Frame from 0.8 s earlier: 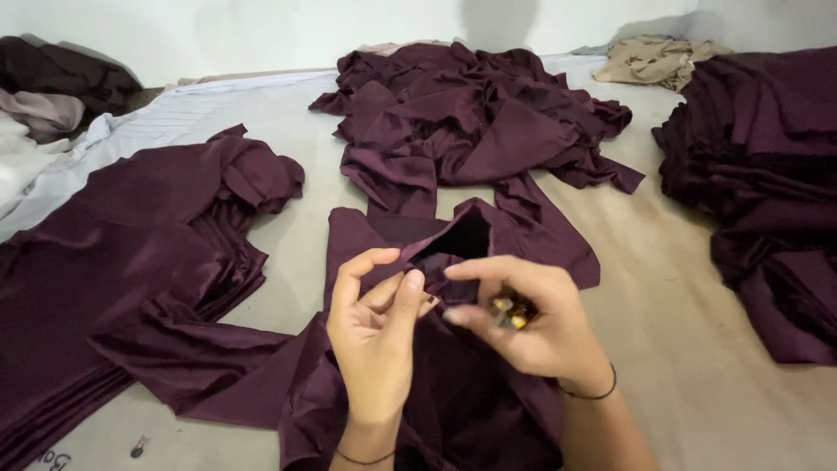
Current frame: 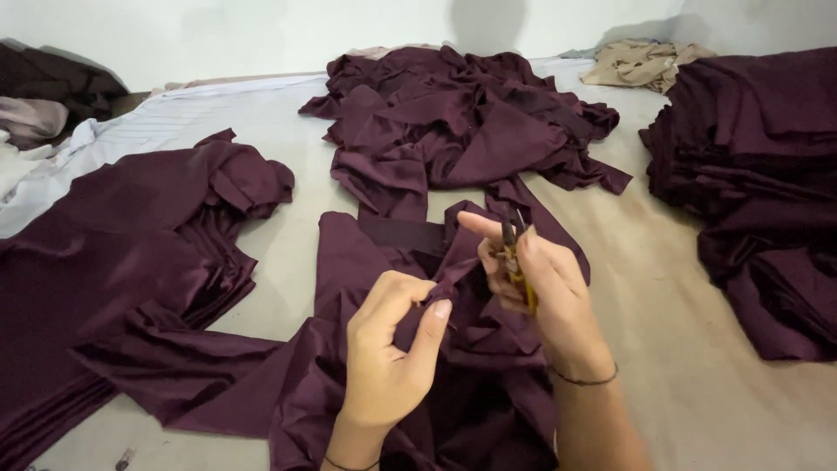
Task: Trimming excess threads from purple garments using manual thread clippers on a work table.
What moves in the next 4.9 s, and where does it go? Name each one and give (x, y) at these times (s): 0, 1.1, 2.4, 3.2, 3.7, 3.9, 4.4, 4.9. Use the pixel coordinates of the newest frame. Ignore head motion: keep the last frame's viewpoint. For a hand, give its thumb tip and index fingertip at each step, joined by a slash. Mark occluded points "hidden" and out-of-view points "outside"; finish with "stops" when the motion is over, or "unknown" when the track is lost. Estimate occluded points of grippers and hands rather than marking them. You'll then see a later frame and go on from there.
purple long-sleeved satin garment: (438, 351) (438, 342) (444, 325) (445, 329) (453, 327) (451, 330) stops
yellow thread clippers: (518, 266) (704, 205) (525, 262) (533, 254) (541, 269) (509, 256) (491, 308) (489, 303)
left hand: (441, 302)/(441, 309) (357, 287)/(361, 263) (428, 266)/(395, 223) (452, 289)/(454, 261) (474, 310)/(481, 299) (457, 294)/(459, 294) (453, 299)/(462, 301) (450, 300)/(457, 300)
right hand: (520, 238)/(467, 221) (620, 201)/(659, 222) (454, 269)/(511, 290) (474, 269)/(469, 266) (476, 281)/(473, 279) (503, 273)/(465, 232) (486, 322)/(466, 321) (485, 314)/(471, 317)

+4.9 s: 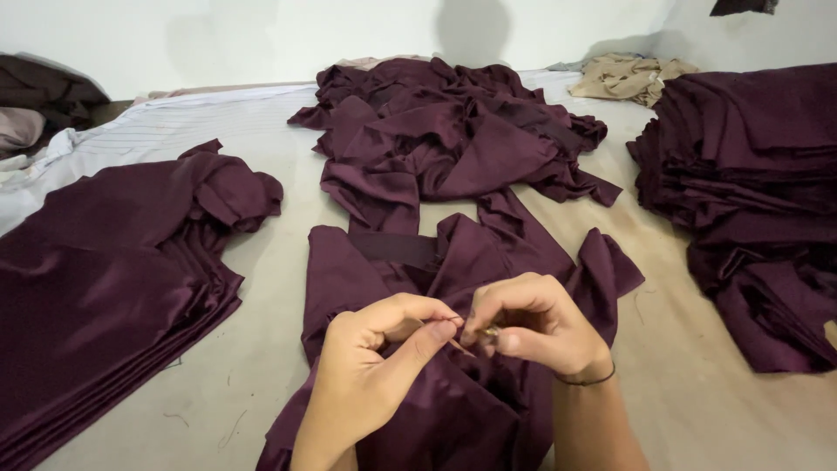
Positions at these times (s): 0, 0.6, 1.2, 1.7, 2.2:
purple long-sleeved satin garment: (447, 362) (426, 370) (418, 385) (412, 383) (387, 430)
yellow thread clippers: (494, 334) (478, 321) (629, 387) (676, 447) hidden
left hand: (450, 326)/(457, 326) (358, 291)/(365, 290) outside outside (112, 274)/(103, 264)
right hand: (488, 340)/(472, 343) (446, 336)/(465, 335) (612, 384)/(617, 379) outside outside

